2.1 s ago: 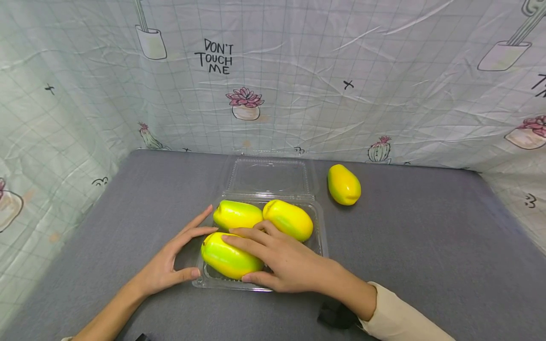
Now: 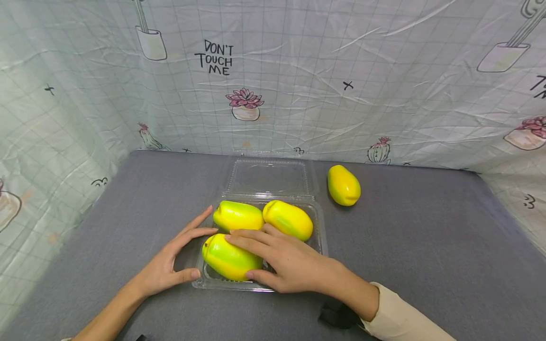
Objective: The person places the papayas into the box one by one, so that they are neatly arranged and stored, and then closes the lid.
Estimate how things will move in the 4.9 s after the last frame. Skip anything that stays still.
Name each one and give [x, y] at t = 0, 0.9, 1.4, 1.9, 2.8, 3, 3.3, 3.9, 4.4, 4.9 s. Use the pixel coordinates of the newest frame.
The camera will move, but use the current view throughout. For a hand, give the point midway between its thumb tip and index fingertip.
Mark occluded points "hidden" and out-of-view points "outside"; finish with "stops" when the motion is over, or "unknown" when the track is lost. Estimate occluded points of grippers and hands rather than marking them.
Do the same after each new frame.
right hand: [234, 258] [247, 242] [276, 212] [307, 188] [343, 168] [346, 168] [352, 168] [353, 172] [352, 173] [348, 176]

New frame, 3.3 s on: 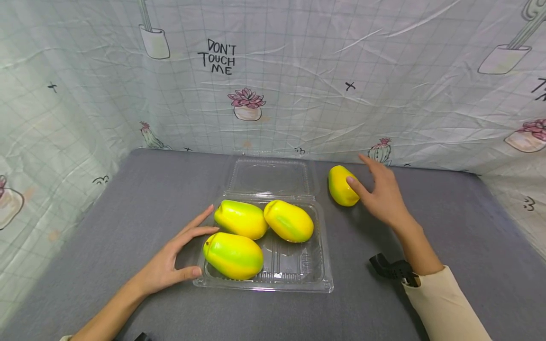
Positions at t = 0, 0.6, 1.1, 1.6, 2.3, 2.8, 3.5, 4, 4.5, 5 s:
yellow-green papaya: [344, 186] [344, 186] [344, 186] [342, 187] [343, 187] [341, 187] [344, 179] [341, 176] [335, 181] [324, 193]
right hand: [353, 168] [354, 173] [353, 174] [349, 176] [344, 180] [342, 180] [346, 174] [342, 172] [337, 178] [329, 192]

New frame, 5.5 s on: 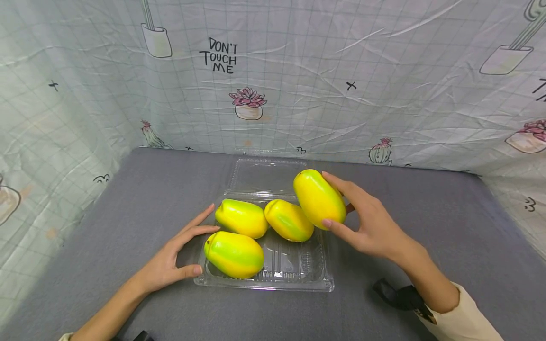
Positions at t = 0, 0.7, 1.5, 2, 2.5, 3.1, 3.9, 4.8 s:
yellow-green papaya: [320, 200] [309, 215] [302, 230] [296, 240] [292, 246] [289, 250] [288, 254] [288, 256]
right hand: [324, 201] [313, 218] [304, 231] [298, 243] [293, 249] [289, 253] [286, 258] [287, 258]

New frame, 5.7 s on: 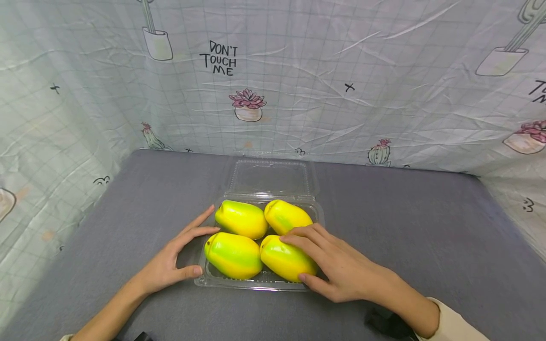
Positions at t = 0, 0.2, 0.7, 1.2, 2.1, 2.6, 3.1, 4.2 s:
yellow-green papaya: [289, 259] [289, 259] [290, 260] [297, 247] stops
clear plastic box with hinged lid: [267, 225] [267, 225] [267, 225] [267, 225] [267, 225] [268, 226] [269, 221] [274, 199]
right hand: [288, 258] [288, 259] [289, 258] [308, 209] [320, 175] [319, 175] [324, 169] [331, 155]

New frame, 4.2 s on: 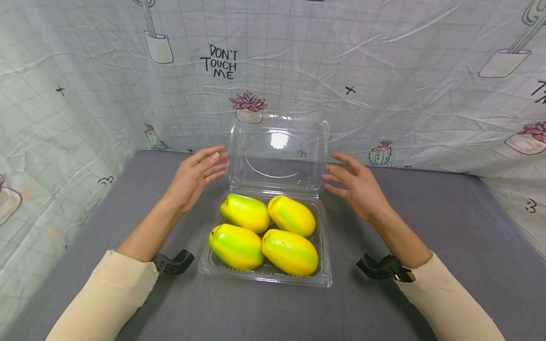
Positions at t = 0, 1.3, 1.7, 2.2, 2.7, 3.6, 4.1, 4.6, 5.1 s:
right hand: [331, 161] [330, 159] [329, 161] [330, 164] [329, 168] [330, 173] [333, 179] [335, 183] [338, 186]

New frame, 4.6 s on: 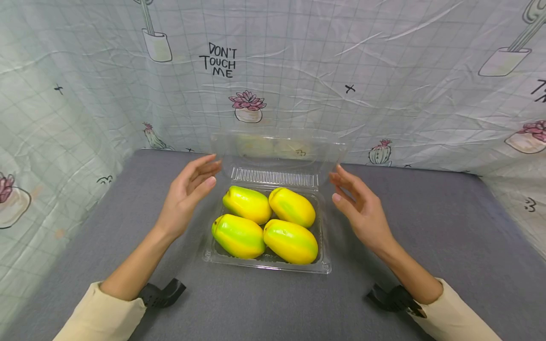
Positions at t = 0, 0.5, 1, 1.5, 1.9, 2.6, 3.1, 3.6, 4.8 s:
clear plastic box with hinged lid: [273, 205] [272, 208] [272, 209] [272, 213] [271, 217] [270, 223] stops
left hand: [212, 168] [210, 170] [208, 175] [205, 184] [203, 192] [200, 206] [200, 214] [199, 219] [201, 228]
right hand: [334, 183] [338, 185] [340, 190] [340, 198] [340, 205] [341, 224] [338, 235] [338, 240] [334, 251]

